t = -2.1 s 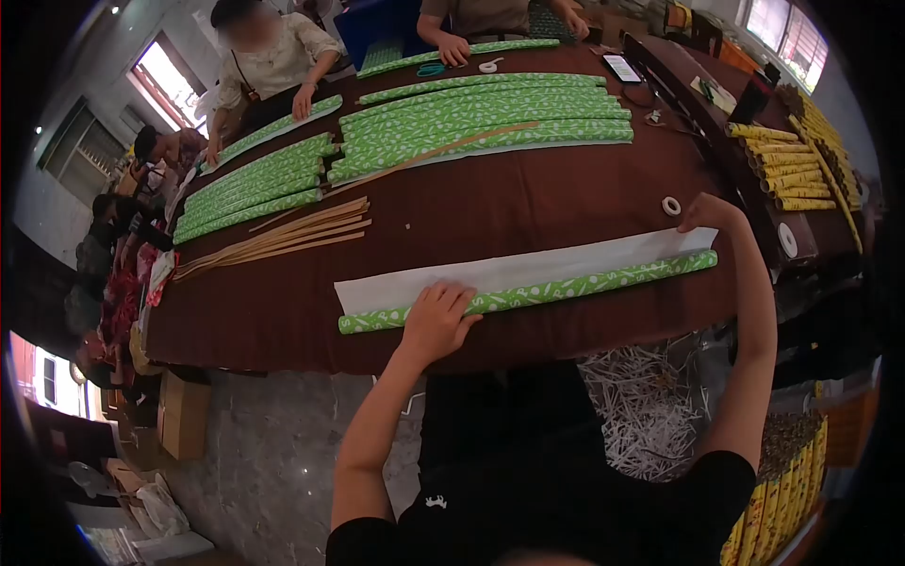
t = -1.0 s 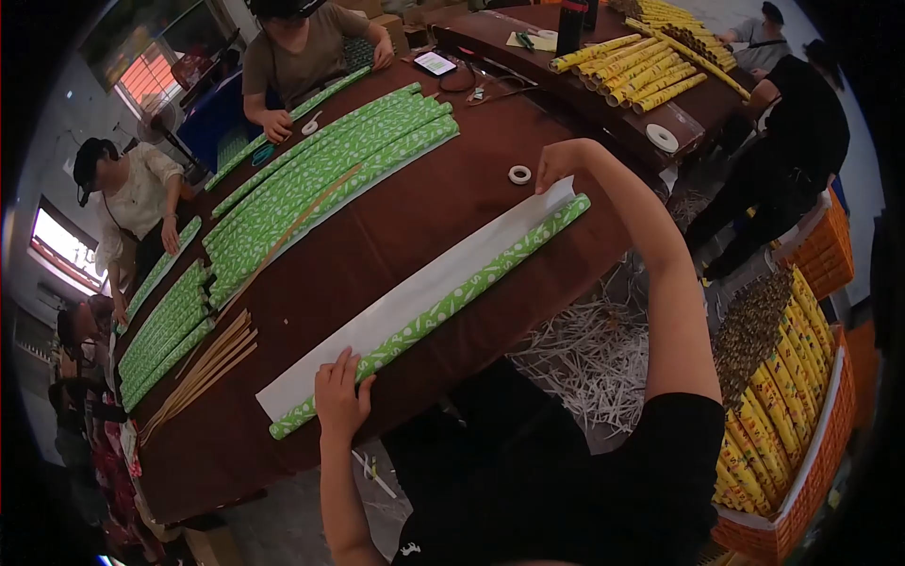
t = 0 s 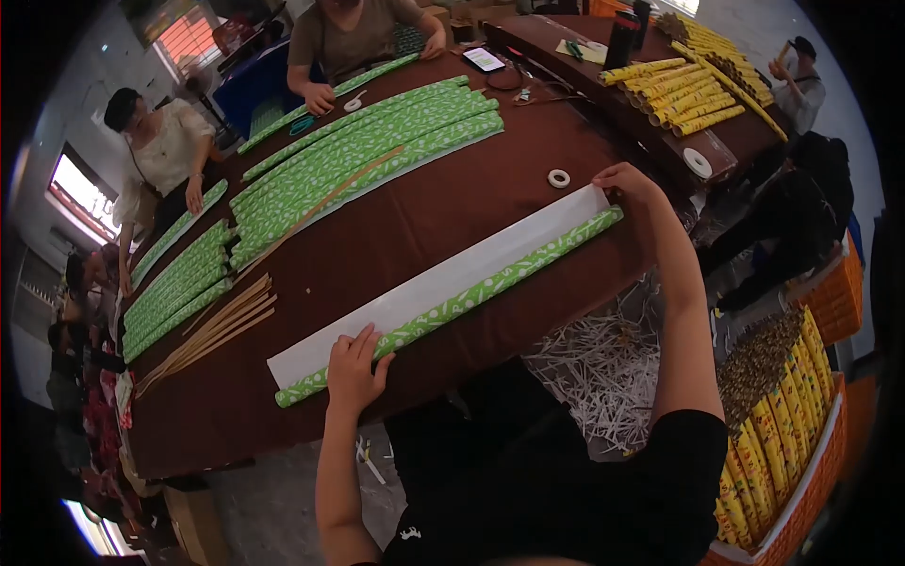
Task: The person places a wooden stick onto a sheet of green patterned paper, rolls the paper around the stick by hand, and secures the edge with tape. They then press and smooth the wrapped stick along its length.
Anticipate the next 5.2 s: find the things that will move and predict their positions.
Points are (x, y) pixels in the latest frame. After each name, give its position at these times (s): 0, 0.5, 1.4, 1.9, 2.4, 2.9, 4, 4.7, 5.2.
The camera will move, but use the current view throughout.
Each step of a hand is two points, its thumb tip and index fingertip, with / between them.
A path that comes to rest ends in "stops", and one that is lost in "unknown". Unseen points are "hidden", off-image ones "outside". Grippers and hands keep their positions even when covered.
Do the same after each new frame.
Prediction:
long flat wooden strip: (297, 226) (297, 226) (293, 236) (289, 238) (280, 243) (291, 208) (441, 98) (202, 94) (415, 94)
long flat wooden strip: hidden hidden hidden hidden hidden hidden (451, 129) (179, 138) (412, 114)
green patterned paper roll: (450, 299) (422, 312) (411, 317) (416, 314) (419, 313) (423, 312) (420, 314) (409, 320) (417, 315)
right hand: (595, 183)/(593, 186) (506, 141)/(510, 136) (360, 184)/(353, 180) (364, 184)/(358, 179) (347, 215)/(338, 208) (345, 130)/(323, 148) outside (207, 49)/(206, 42) (258, 34)/(257, 28)

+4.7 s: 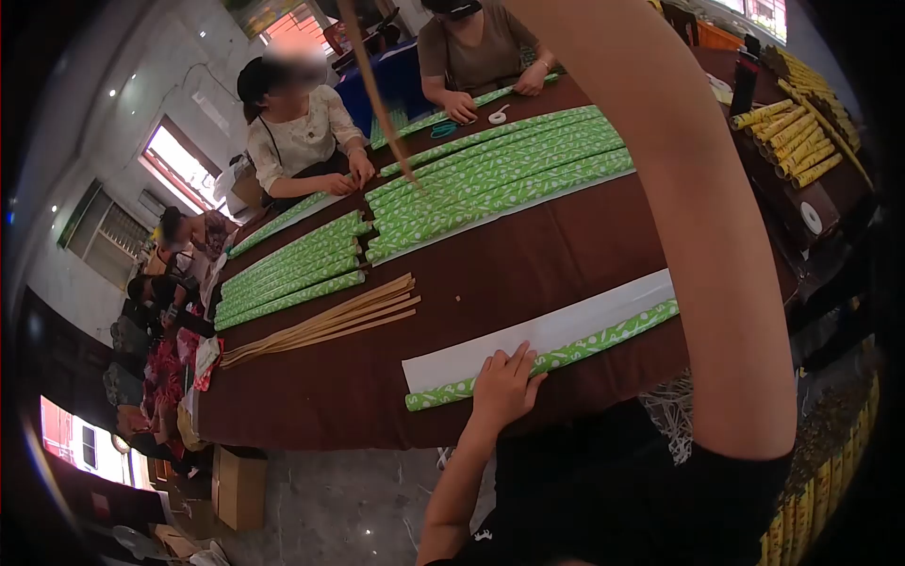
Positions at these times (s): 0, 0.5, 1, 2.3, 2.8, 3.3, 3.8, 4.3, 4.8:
long flat wooden strip: (368, 78) (595, 122) (602, 112) (493, 201) (589, 124) (741, 90) hidden (761, 478) (798, 247)
long flat wooden strip: (379, 113) (626, 149) (688, 174) (546, 222) stops
thin curled wooden sliver: hidden (546, 166) (617, 126) (582, 143) stops
green patterned paper roll: (568, 344) (577, 339) (591, 335) (582, 339) (598, 332) (600, 330) (596, 332) stops
right hand: (391, 29)/(387, 22) (445, 28)/(442, 22) (494, 82)/(492, 77) (432, 183)/(450, 189) (599, 0)/(592, 4) outside outside outside (495, 26)/(508, 45)

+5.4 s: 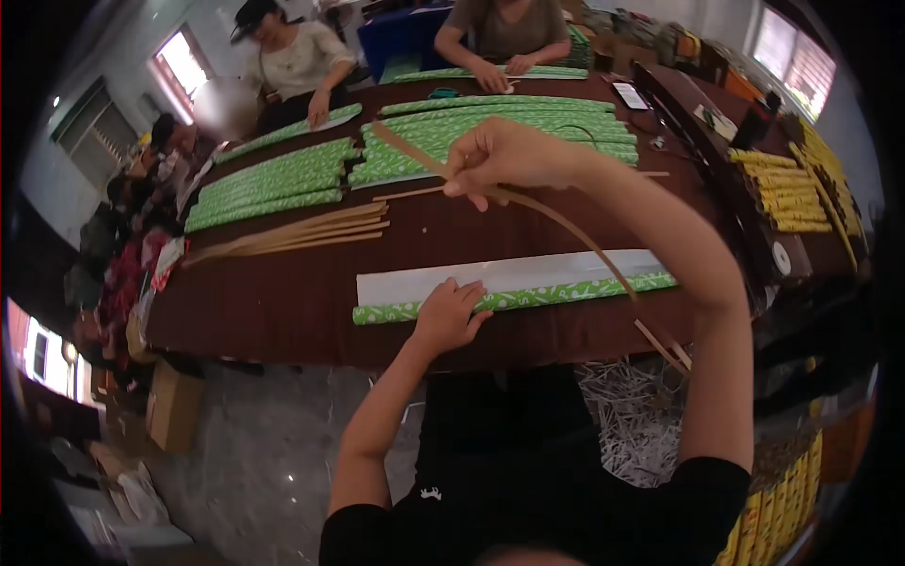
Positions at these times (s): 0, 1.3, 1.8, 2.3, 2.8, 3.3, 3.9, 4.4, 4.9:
long flat wooden strip: (573, 229) (484, 276) (475, 278) (481, 286) (473, 289) (469, 281) (470, 279) (472, 282) (479, 280)
green patterned paper roll: (534, 286) (495, 294) (498, 294) (500, 296) (504, 293) (504, 294) (508, 294) stops
left hand: (486, 315)/(482, 290) (434, 306)/(426, 292) (355, 286)/(359, 291) (359, 290)/(357, 290) (340, 291)/(339, 289) (349, 291)/(346, 288) (351, 290)/(350, 291) stops
right hand: (446, 190)/(457, 194) (401, 272)/(410, 270) (405, 284)/(410, 278) (407, 294)/(410, 287) (413, 290)/(403, 275) (421, 285)/(415, 279) (428, 276)/(419, 276) stops

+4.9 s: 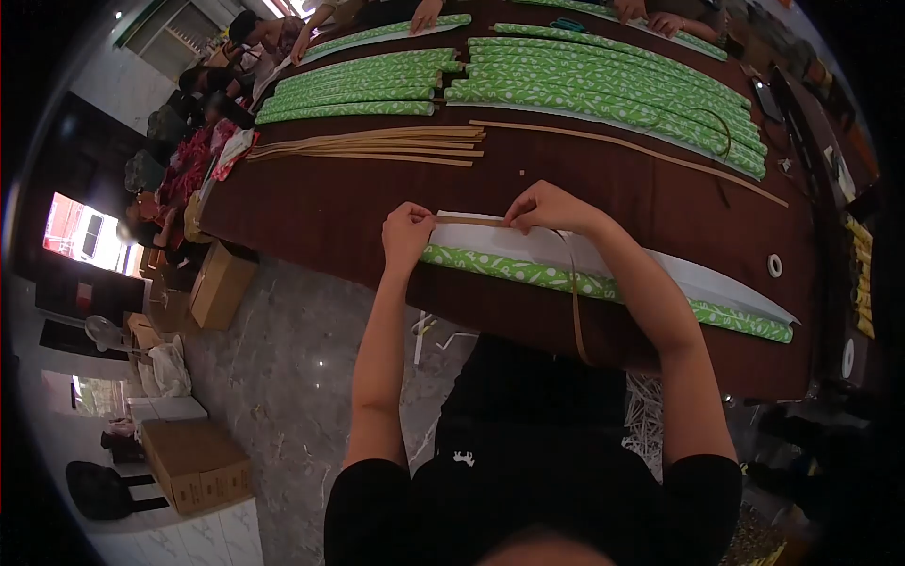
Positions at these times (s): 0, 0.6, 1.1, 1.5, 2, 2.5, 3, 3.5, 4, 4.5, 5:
long flat wooden strip: (568, 250) (570, 255) (567, 254) (568, 255) (567, 254) (568, 254) (569, 253) (576, 261) (594, 264) (615, 251) (612, 247)
left hand: (431, 217)/(427, 217) (430, 216)/(429, 216) (431, 215)/(430, 216) (431, 215)/(429, 216) (432, 215)/(432, 216) (430, 215)/(430, 216) (486, 237)/(488, 227) (502, 248)/(500, 231) (501, 248)/(496, 227) (499, 248)/(495, 226) (492, 245)/(487, 235)
right hand: (518, 226)/(508, 225) (515, 228)/(508, 227) (516, 229)/(508, 229) (517, 230)/(509, 230) (517, 231)/(510, 230) (516, 231)/(510, 231) (517, 231)/(510, 231) (514, 232)/(506, 226) (567, 251)/(568, 234) (616, 249)/(623, 233) (621, 245)/(624, 230)

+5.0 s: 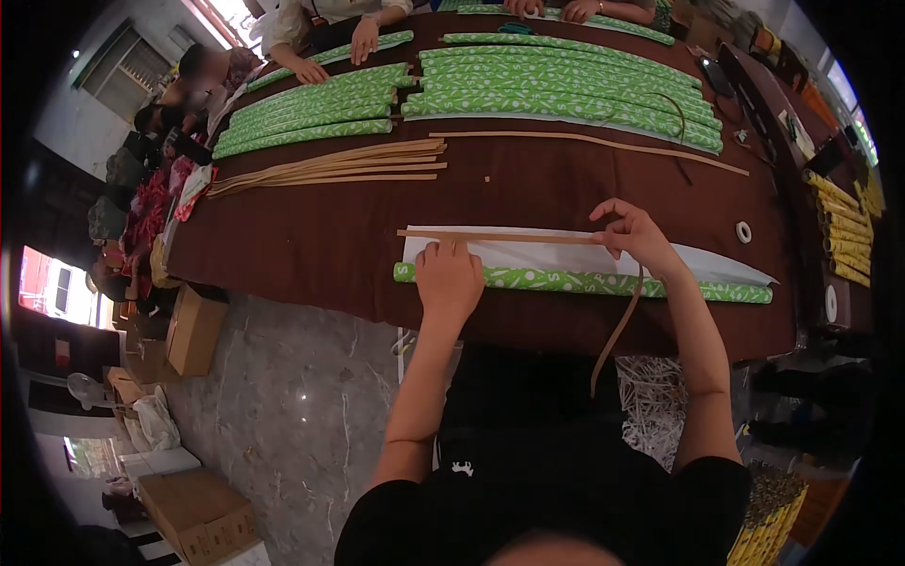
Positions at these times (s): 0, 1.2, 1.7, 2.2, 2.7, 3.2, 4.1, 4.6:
left hand: (468, 255)/(461, 246) (439, 250)/(428, 235) (437, 249)/(425, 231) (437, 249)/(425, 231) (438, 252)/(420, 232) (438, 252)/(421, 233) (439, 248)/(429, 237) (540, 268)/(531, 249)

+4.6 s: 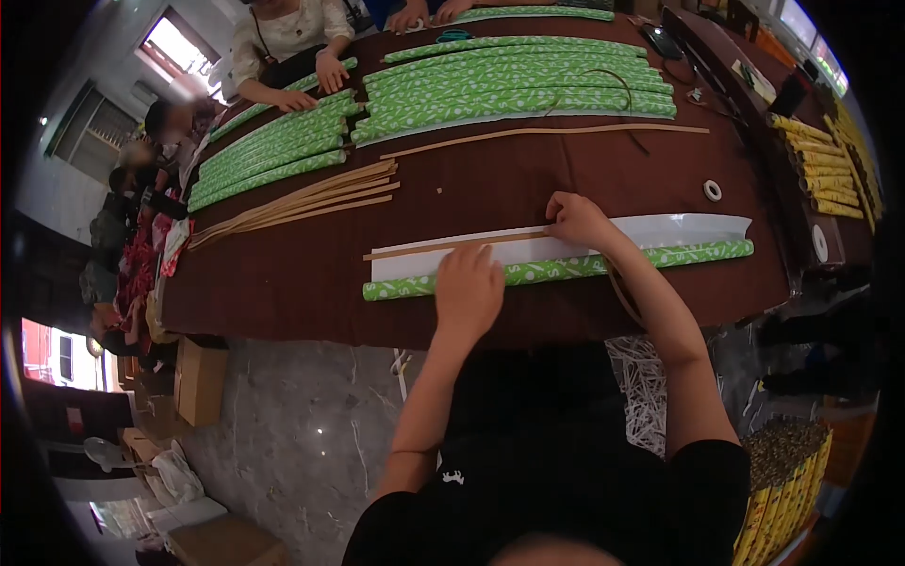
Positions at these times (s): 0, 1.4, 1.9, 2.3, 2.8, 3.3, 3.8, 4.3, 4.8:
long flat wooden strip: (554, 231) (553, 233) (557, 236) (558, 229) (569, 229) stops
green patterned paper roll: (560, 259) (574, 264) (572, 269) (573, 255) (575, 256) (588, 258) stops
left hand: (497, 266)/(487, 250) (553, 257)/(543, 236) (555, 256)/(547, 238) (555, 258)/(543, 233) (558, 256)/(553, 231) stops
right hand: (548, 233)/(554, 220) (549, 231)/(553, 211) (557, 234)/(561, 215) (646, 246)/(644, 235) (735, 235)/(738, 241) (728, 222)/(732, 223) (719, 223)/(724, 221) stops

